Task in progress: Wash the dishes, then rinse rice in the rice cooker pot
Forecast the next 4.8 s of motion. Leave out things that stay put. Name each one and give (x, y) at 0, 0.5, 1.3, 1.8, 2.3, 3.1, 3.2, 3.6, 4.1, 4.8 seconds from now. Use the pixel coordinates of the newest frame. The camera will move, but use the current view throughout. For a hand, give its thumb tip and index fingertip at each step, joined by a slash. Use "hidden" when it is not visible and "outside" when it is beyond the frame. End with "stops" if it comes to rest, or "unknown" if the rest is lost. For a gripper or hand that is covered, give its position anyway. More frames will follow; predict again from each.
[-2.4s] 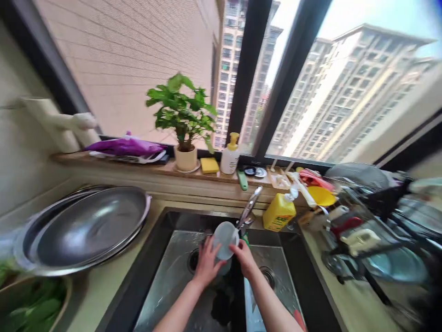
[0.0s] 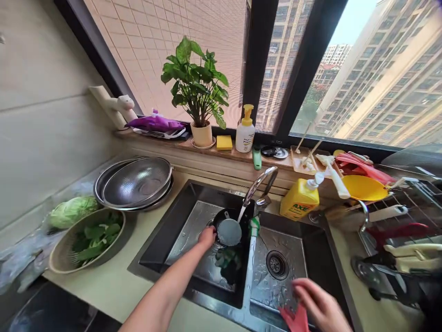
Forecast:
green and white dishcloth: (228, 264) (223, 259) (225, 259) (232, 217) (229, 214) (229, 216) (229, 216) (229, 217) (230, 228) (229, 216)
pale blue bowl: (229, 231) (225, 223) (213, 213) (224, 221) (227, 218) (228, 216) (228, 216) (226, 219) (232, 213) (232, 220)
left hand: (217, 233)/(216, 231) (230, 223)/(229, 220) (221, 218)/(219, 211) (225, 218)/(228, 217) (227, 219)/(228, 213) (224, 222)/(228, 210) (225, 220)/(228, 210) (226, 219)/(227, 211) (227, 216)/(231, 210) (223, 214)/(227, 212)
right hand: (275, 291)/(272, 289) (233, 257)/(228, 259) (237, 246)/(234, 249) (229, 223)/(228, 219) (231, 221)/(228, 219) (230, 223)/(228, 221) (230, 225)/(227, 221) (231, 219)/(228, 217) (226, 228)/(223, 223) (229, 216)/(229, 212)

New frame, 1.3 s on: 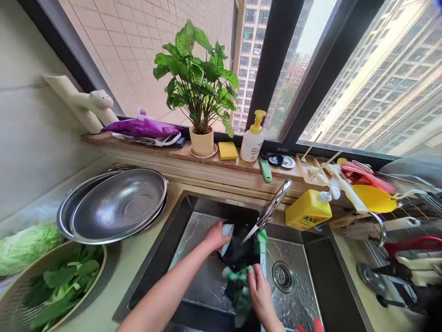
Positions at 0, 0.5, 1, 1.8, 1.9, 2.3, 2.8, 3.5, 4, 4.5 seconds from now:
green and white dishcloth: (238, 288) (242, 236) (237, 231) (237, 233) (237, 233) (236, 233) (240, 248) (238, 234) (253, 242) (253, 242)
pale blue bowl: (226, 238) (240, 248) (243, 243) (244, 241) (243, 241) (242, 244) (248, 237) (248, 246) (236, 238) (240, 244)
left hand: (228, 236)/(224, 226) (233, 236)/(235, 234) (235, 237)/(234, 228) (232, 240)/(234, 226) (232, 238)/(234, 225) (233, 237)/(232, 226) (236, 234)/(237, 225) (231, 232)/(232, 227) (228, 226)/(228, 219) (238, 253)/(236, 235)
right hand: (251, 270)/(247, 273) (240, 244)/(238, 238) (240, 239)/(236, 236) (239, 241)/(235, 238) (238, 244)/(235, 239) (239, 235)/(235, 233) (235, 248)/(231, 242) (239, 234)/(237, 229) (252, 250)/(248, 245) (248, 241)/(250, 238)

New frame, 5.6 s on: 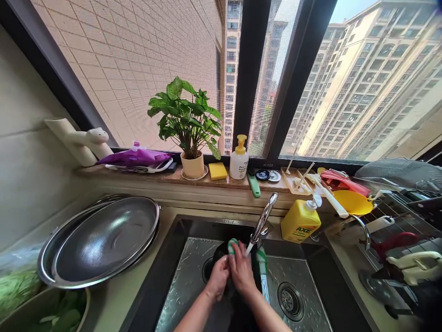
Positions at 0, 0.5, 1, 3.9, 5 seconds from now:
green and white dishcloth: (234, 247) (256, 268) (244, 271) (243, 268) hidden
pale blue bowl: hidden (239, 258) (235, 265) (238, 268) hidden
left hand: (239, 263)/(242, 254) (241, 284)/(242, 263) (233, 259)/(237, 256) (233, 258)/(229, 252) (241, 260)/(242, 258)
right hand: (231, 256)/(229, 245) (246, 248)/(245, 260) (246, 266)/(244, 257) (247, 254)/(243, 252) (241, 273)/(233, 252)

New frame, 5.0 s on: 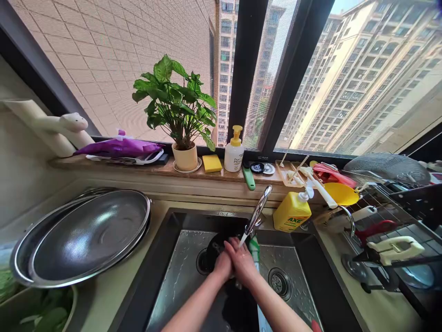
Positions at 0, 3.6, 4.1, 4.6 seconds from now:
green and white dishcloth: hidden (235, 302) (221, 299) hidden
left hand: (235, 251)/(237, 248) (221, 268)/(218, 268) (232, 260)/(229, 256) (213, 269)/(218, 266)

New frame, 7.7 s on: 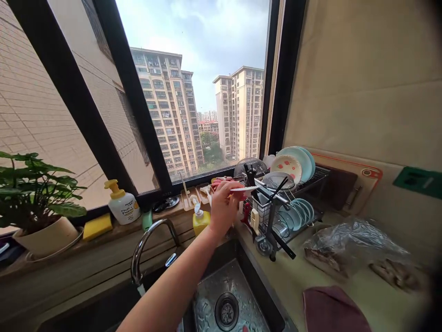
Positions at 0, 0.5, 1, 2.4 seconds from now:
left hand: (241, 192)/(244, 192) (225, 238)/(226, 232) outside unknown

